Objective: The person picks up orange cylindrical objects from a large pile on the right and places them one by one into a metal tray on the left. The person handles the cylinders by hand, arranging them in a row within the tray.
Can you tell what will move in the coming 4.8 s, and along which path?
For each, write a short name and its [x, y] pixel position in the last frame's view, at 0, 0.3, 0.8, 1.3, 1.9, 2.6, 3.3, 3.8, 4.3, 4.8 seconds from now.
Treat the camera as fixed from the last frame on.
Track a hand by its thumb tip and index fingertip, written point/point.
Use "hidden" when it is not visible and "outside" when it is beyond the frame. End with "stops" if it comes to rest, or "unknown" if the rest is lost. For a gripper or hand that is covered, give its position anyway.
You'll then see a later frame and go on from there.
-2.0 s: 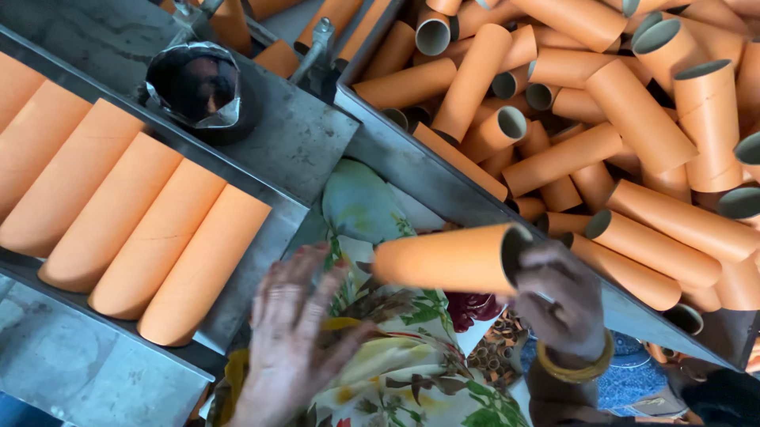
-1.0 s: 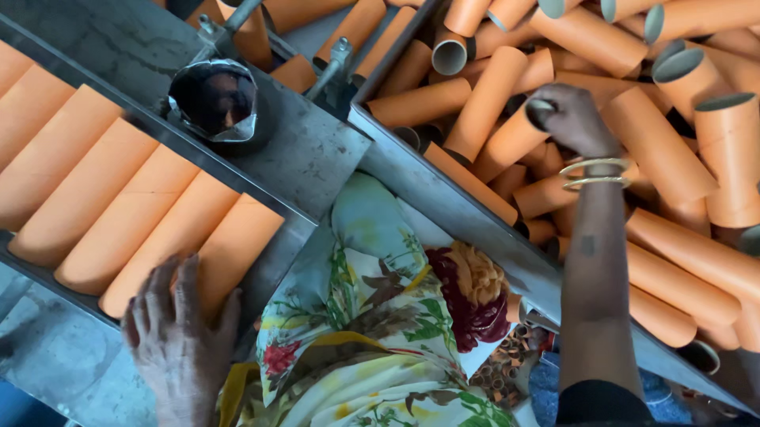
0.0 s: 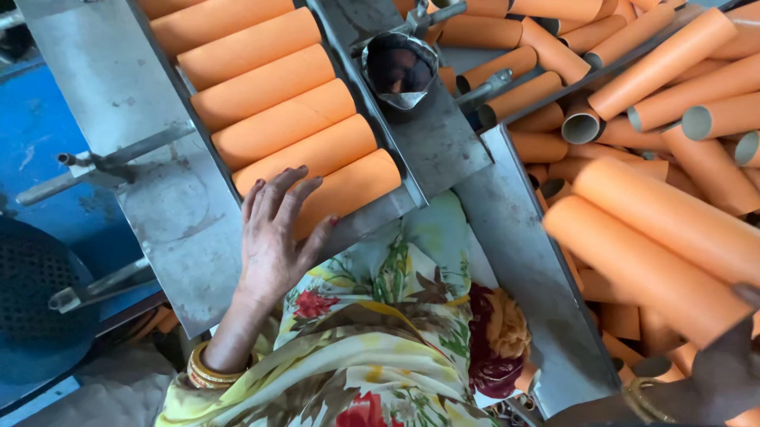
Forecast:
orange cardboard tube: [347, 192] [312, 174] [346, 131] stops
orange cardboard tube: [671, 222] [429, 234] [337, 187] [344, 189] [311, 124] stops
orange cardboard tube: [647, 270] [435, 291] [374, 224] [371, 228] [362, 191] [325, 162] stops
orange cardboard tube: hidden hidden hidden [598, 175] [559, 185] [375, 232] [354, 201] [297, 116] stops
orange cardboard tube: hidden hidden hidden hidden hidden [553, 243] [660, 224] [474, 267] [390, 223] [361, 191]
left hand: [330, 222]/[314, 181] [327, 227]/[310, 189] [354, 262]/[345, 197] [352, 264]/[343, 207] [386, 272]/[371, 204] [354, 266]/[355, 207] [361, 250]/[357, 196] [409, 310]/[425, 233] [350, 268]/[347, 205] [355, 245]/[347, 192]
right hand: [666, 287]/[669, 284] [503, 267]/[512, 262] [432, 188]/[438, 175] [627, 173]/[668, 162] [600, 239]/[591, 246] [529, 216]/[524, 194] [644, 222]/[699, 199] [518, 277]/[519, 220] [549, 208]/[550, 191] [676, 243]/[699, 241]

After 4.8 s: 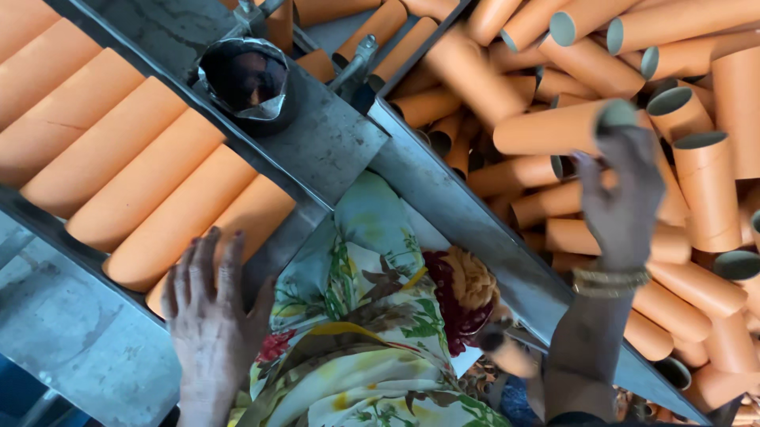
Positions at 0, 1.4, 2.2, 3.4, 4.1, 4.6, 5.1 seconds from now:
orange cardboard tube: [232, 237] [155, 151] stops
orange cardboard tube: [558, 127] [244, 238] [202, 179] stops
orange cardboard tube: hidden [496, 164] [356, 329] [254, 214] stops
orange cardboard tube: hidden [482, 102] [342, 287] [342, 261] [282, 240] [343, 224] [343, 224]
orange cardboard tube: hidden hidden [500, 121] [500, 121] [517, 80] [366, 312] [319, 257]
left hand: [271, 280]/[234, 232] [257, 274]/[230, 228] [371, 343]/[372, 278] [315, 309]/[288, 248] [275, 284]/[235, 233] [384, 331]/[323, 244] [294, 298]/[260, 243]
right hand: [577, 158]/[595, 150] [532, 129]/[533, 115] [429, 271]/[411, 269] [447, 179]/[444, 146] [506, 120]/[536, 87] [376, 330]/[362, 259] [633, 233]/[674, 224]

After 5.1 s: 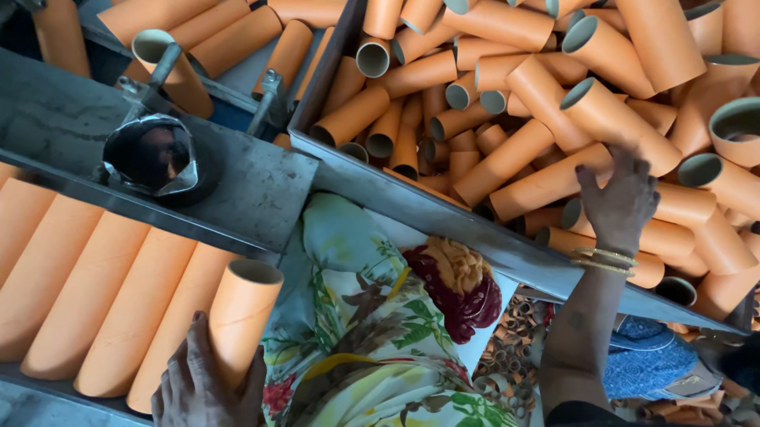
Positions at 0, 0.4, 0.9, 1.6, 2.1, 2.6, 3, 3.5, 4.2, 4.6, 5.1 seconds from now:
orange cardboard tube: [241, 314] [225, 304] outside stops
orange cardboard tube: [552, 181] [532, 160] [318, 314] [234, 309] [18, 350] stops
orange cardboard tube: [620, 127] [620, 127] [620, 127] [601, 125] [298, 258] [194, 341] [110, 324] [69, 317] [157, 312] [186, 301] [4, 283]
orange cardboard tube: hidden hidden hidden hidden hidden hidden hidden [496, 72] [486, 117] [421, 148] [331, 323]
left hand: [256, 349]/[196, 312] [241, 339]/[182, 306] [330, 339]/[277, 275] [254, 337]/[199, 298] [255, 353]/[155, 334] [238, 347]/[145, 312] [166, 349]/[34, 315] [120, 324]/[30, 294] [181, 344]/[90, 316] [207, 324]/[145, 288] [311, 351]/[288, 294]
right hand: [576, 167]/[612, 146] [544, 164]/[563, 158] [355, 334]/[363, 317] [552, 119]/[571, 77] [331, 307]/[316, 232] [388, 148]/[395, 101] [499, 92]/[514, 42] [501, 96]/[522, 29] [500, 125]/[563, 73] [431, 163]/[471, 106] [360, 374]/[348, 296]

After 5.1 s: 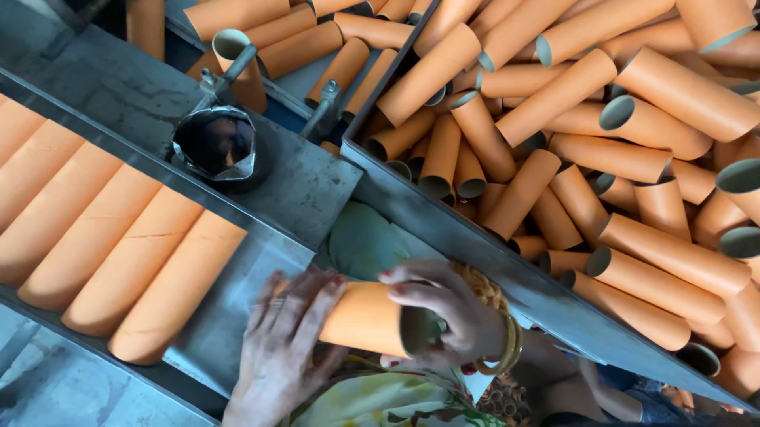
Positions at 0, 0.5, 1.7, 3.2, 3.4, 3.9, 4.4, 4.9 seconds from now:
orange cardboard tube: [368, 317] [253, 292] [150, 288] [91, 246] stops
orange cardboard tube: hidden hidden [473, 155] [154, 284] [167, 270] [130, 256] stops
orange cardboard tube: [520, 196] [529, 185] [513, 132] [219, 289] [232, 273] [198, 293] [138, 262] [138, 262]
orange cardboard tube: hidden hidden hidden [454, 135] [459, 133] [439, 212] [246, 286] [242, 269]
left hand: [342, 342]/[337, 280] [258, 327]/[213, 276] [201, 315]/[148, 296] [240, 317]/[177, 275] [243, 310]/[184, 267] [301, 330]/[243, 273] [263, 318]/[206, 266] [250, 304]/[210, 261]
right hand: [392, 369]/[398, 290] [468, 198]/[475, 157] [503, 188]/[513, 155] [468, 154]/[473, 121] [470, 162]/[469, 137] [469, 220]/[495, 193] [466, 178]/[479, 136] [501, 177]/[516, 142]

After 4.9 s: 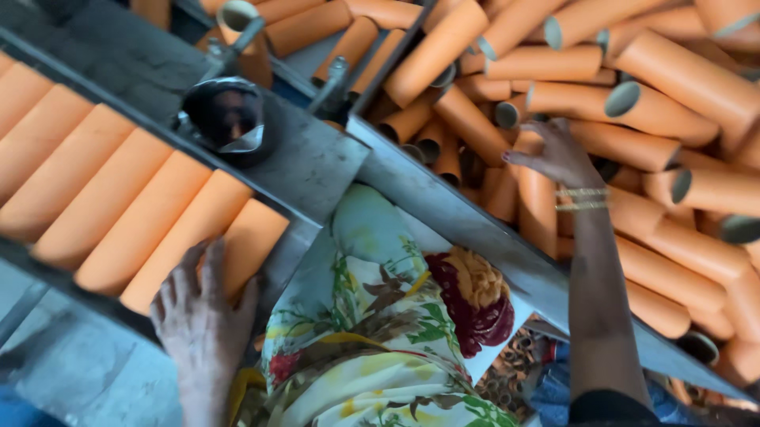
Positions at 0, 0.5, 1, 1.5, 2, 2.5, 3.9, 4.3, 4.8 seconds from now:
orange cardboard tube: [247, 249] [205, 261] [157, 249] stops
orange cardboard tube: hidden [542, 153] [375, 296] [219, 273] [88, 202] stops
orange cardboard tube: hidden [543, 214] [384, 370] [390, 290] [348, 311] [244, 254] [126, 226] stops
orange cardboard tube: hidden hidden hidden hidden hidden hidden [545, 134] [318, 268] [224, 267]
orange cardboard tube: hidden hidden hidden hidden hidden hidden [539, 182] [330, 314] [373, 263]
left hand: [254, 283]/[215, 239] [259, 281]/[218, 242] [373, 335]/[335, 261] [237, 301]/[193, 253] [357, 342]/[340, 273] [250, 289]/[212, 243] [271, 293]/[225, 257] [303, 318]/[264, 264] [259, 300]/[205, 258]
right hand: [506, 161]/[523, 125] [537, 186]/[554, 174] [427, 315]/[434, 284] [424, 259]/[437, 225] [381, 331]/[374, 270] [543, 185]/[563, 148] [579, 172]/[588, 155] [386, 258]/[381, 246] [440, 241]/[436, 226]

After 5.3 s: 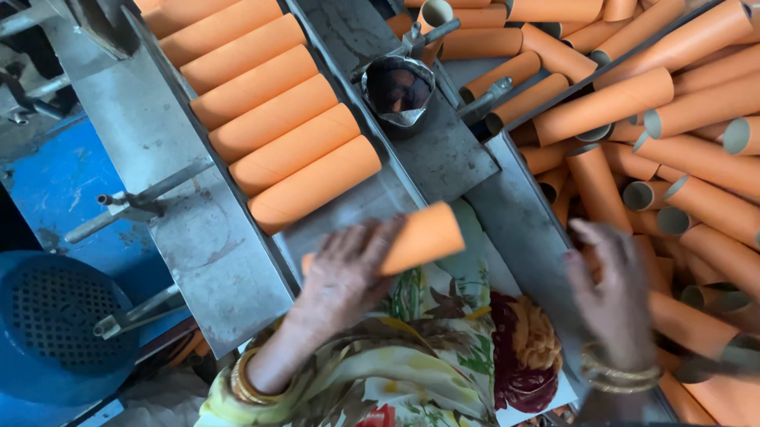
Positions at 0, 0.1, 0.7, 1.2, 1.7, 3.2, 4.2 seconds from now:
orange cardboard tube: [392, 246] [361, 225] [374, 202] [297, 123] stops
orange cardboard tube: hidden hidden hidden [681, 243] [447, 294] [314, 153] [314, 153]
orange cardboard tube: hidden hidden hidden outside [579, 271] [372, 203] [328, 170]
left hand: [384, 281]/[397, 216] [363, 262]/[362, 198] [360, 234]/[350, 185] [380, 243]/[370, 191] [423, 312]/[447, 246] [356, 233]/[346, 179] [369, 235]/[354, 192]
right hand: [573, 263]/[581, 233] [601, 265]/[609, 235] [623, 283]/[634, 246] [701, 274]/outside [509, 317]/[566, 233] [705, 256]/[745, 193] outside/[757, 275]

